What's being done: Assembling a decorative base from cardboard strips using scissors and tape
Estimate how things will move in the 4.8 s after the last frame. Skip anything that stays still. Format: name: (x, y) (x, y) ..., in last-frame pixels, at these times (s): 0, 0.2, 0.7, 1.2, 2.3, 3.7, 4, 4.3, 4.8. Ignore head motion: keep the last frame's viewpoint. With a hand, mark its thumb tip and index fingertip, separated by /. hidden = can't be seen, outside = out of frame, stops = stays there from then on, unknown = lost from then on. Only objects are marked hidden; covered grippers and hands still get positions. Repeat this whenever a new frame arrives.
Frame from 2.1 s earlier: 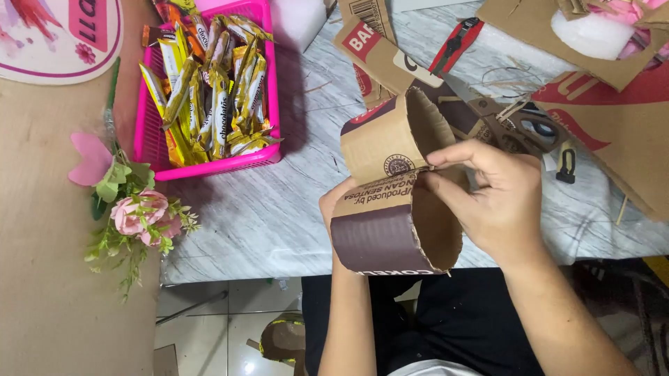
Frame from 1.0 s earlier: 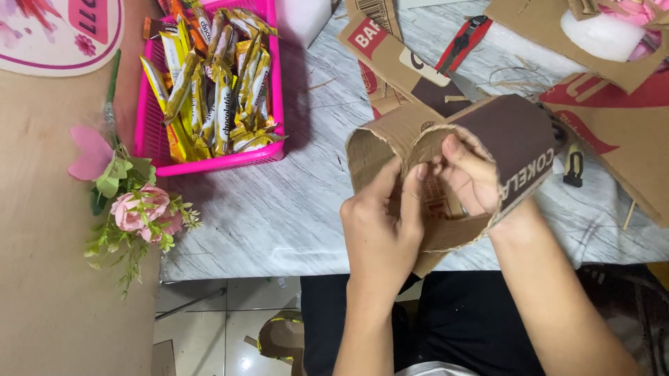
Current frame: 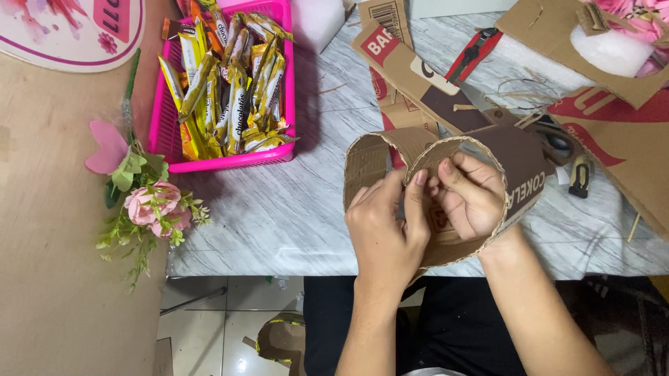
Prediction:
curved cardboard strip with brown COKELAT print: (512, 178) (466, 187) (306, 221) (359, 243) (316, 219) (331, 229) (335, 224) (343, 228) (331, 224)
short curved cardboard strip with round stamp: (378, 155) (376, 154) (419, 147) (411, 148) (343, 141) (368, 142) (376, 137) stops
large cardboard sheet with red INA print: (627, 141) (627, 141) (627, 141) (627, 141) (627, 141) outside outside outside outside
left hand: (418, 174)/(420, 193) (399, 173)/(403, 199) (380, 183)/(393, 174) (369, 223)/(371, 199) (343, 204)/(344, 196) (357, 181)/(364, 187) (357, 172)/(369, 187) (366, 171)/(375, 189) (356, 173)/(368, 184)
right hand: (442, 161)/(439, 172) (443, 161)/(443, 165) (444, 197)/(449, 172) (422, 194)/(437, 193) (570, 162)/(597, 122) outside/(667, 126) (607, 184)/(618, 135) (604, 214)/(621, 131) (659, 139)/outside

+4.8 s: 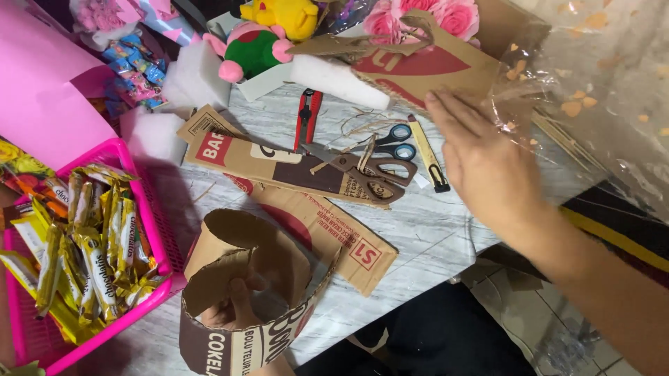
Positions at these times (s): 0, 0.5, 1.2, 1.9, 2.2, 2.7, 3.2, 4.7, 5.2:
curved cardboard strip with brown COKELAT print: (230, 343) (234, 336) (242, 353) (259, 337) (259, 335) (254, 339) (296, 288) (361, 148) (394, 142)
short curved cardboard strip with round stamp: (243, 235) (240, 239) (248, 234) (254, 229) (251, 231) (249, 232) (248, 220) (200, 229) (200, 229)
long cardboard strip with red BAR print: (284, 169) (284, 169) (257, 156) (277, 178) (256, 194) (259, 172) (179, 237) (179, 237) (225, 201)
large cardboard sheet with red INA print: (439, 68) (387, 96) (371, 148) stops
left hand: (235, 277)/(254, 279) (249, 317)/(266, 326) (219, 298)/(233, 305) (232, 287)/(240, 294) (236, 286)/(241, 294) (243, 285)/(243, 294) (240, 297)/(233, 292) (269, 274)/(267, 252) (309, 207)/(317, 188)
right hand: (444, 137)/(429, 98) (361, 158)/(337, 135) (316, 196)/(314, 171) (308, 181)/(292, 151) (267, 197)/(256, 179) (266, 200)/(265, 178) (278, 242)/(260, 223) (363, 143)/(345, 129) (407, 134)/(375, 117)

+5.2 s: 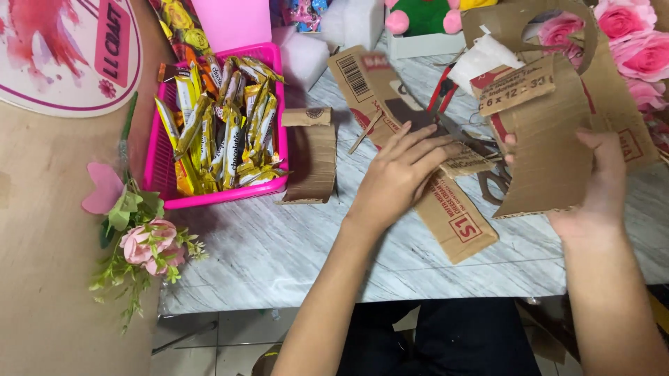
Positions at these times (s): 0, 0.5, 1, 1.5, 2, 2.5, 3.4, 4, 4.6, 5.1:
curved cardboard strip with brown COKELAT print: (544, 141) (540, 150) (467, 181) (551, 120) (488, 118) (443, 118) (437, 147) stops
long cardboard strip with red BAR print: (413, 115) (365, 158) (360, 211) (337, 197) (329, 215) (335, 215) (375, 303) (436, 363) (431, 371) outside
left hand: (434, 166)/(454, 150) (279, 179)/(286, 175) (247, 242)/(276, 209) (279, 266)/(259, 214) (215, 269)/(227, 245) (223, 270)/(218, 242) (355, 232)/(348, 218) (364, 208)/(356, 192) (384, 210)/(376, 200) (379, 220)/(374, 210)
right hand: (578, 134)/(541, 109) (569, 137)/(520, 107) (474, 185)/(526, 157) (547, 164)/(627, 130) (487, 142)/(493, 114) (430, 154)/(429, 132) (345, 159)/(343, 139) (379, 199)/(381, 187) (390, 212)/(395, 212) (388, 216)/(387, 205)

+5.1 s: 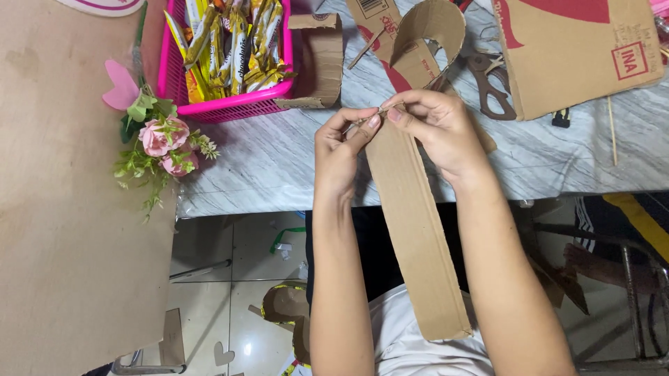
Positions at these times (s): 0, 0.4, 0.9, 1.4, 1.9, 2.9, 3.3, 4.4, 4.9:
long cardboard strip with red BAR print: (415, 225) (420, 230) (411, 227) (428, 238) (423, 228) (423, 226) (423, 221) (422, 220) (428, 220)
left hand: (380, 118)/(376, 110) (378, 128)/(375, 119) (380, 130)/(377, 116) (381, 132)/(379, 122) (388, 123)/(385, 124) (388, 126)/(385, 121) (386, 123)/(387, 119) (385, 131)/(384, 132) (397, 131)/(396, 121)
right hand: (388, 108)/(388, 98) (386, 114)/(384, 105) (396, 117)/(391, 101) (400, 119)/(396, 107) (395, 122)/(392, 110) (392, 119)/(393, 113) (392, 118)/(394, 111) (389, 123)/(389, 115) (400, 128)/(402, 116)

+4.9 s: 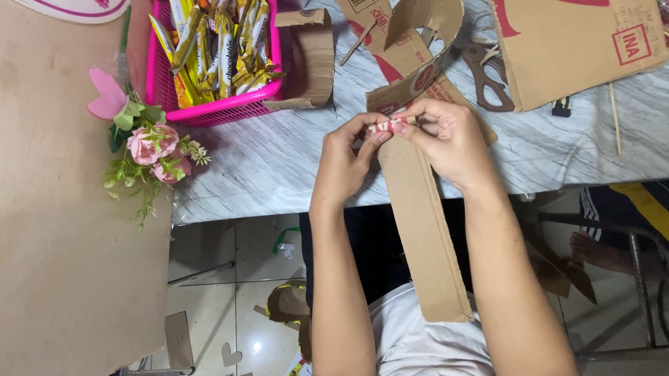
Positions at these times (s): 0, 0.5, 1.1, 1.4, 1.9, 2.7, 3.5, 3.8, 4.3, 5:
long cardboard strip with red BAR print: (423, 221) (422, 220) (422, 221) (415, 217) (409, 209) (411, 206) (414, 197) (449, 208) (449, 214) (445, 210)
left hand: (389, 131)/(388, 120) (384, 130)/(382, 134) (387, 128)/(388, 132) (384, 133)/(380, 130) (356, 112)/(370, 140) (375, 111)/(382, 106) (368, 104)/(377, 103) (367, 109)/(374, 115) (380, 112)/(385, 115) (391, 122)/(386, 122)
right hand: (392, 127)/(394, 115) (391, 117)/(393, 128) (391, 125)/(390, 125) (387, 125)/(383, 122) (390, 124)/(386, 114) (391, 114)/(383, 113) (391, 109)/(386, 111) (389, 112)/(385, 104) (400, 112)/(397, 106) (392, 108)/(389, 109)

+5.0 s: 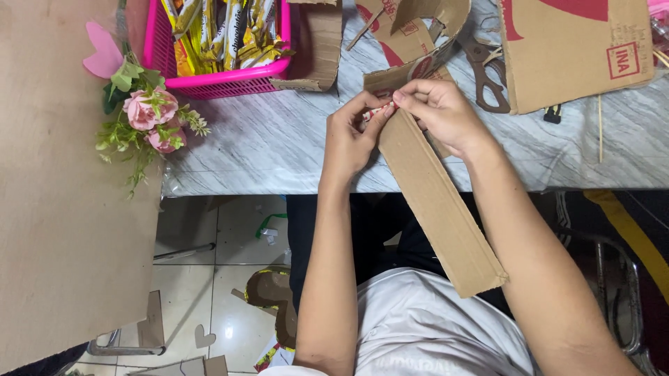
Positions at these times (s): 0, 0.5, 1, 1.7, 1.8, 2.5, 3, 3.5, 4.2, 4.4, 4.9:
long cardboard strip with red BAR print: (439, 198) (427, 193) (413, 183) (423, 180) (423, 179) (428, 172) (414, 167) (414, 172) (424, 171) (425, 172) (417, 163)
left hand: (396, 108)/(391, 108) (392, 108)/(388, 101) (387, 113)/(384, 104) (396, 107)/(393, 99) (398, 109)/(394, 100) (391, 94)/(390, 98) (396, 100)/(396, 85) (399, 104)/(395, 89) (404, 111)/(395, 101) (405, 111)/(394, 102) (397, 95)/(392, 101)
right hand: (396, 96)/(393, 96) (395, 100)/(395, 92) (386, 104)/(386, 88) (394, 91)/(391, 90) (396, 91)/(393, 91) (396, 92)/(400, 83) (411, 69)/(400, 87) (400, 87)/(399, 92) (397, 81)/(397, 95) (400, 87)/(398, 92) (402, 88)/(406, 77)

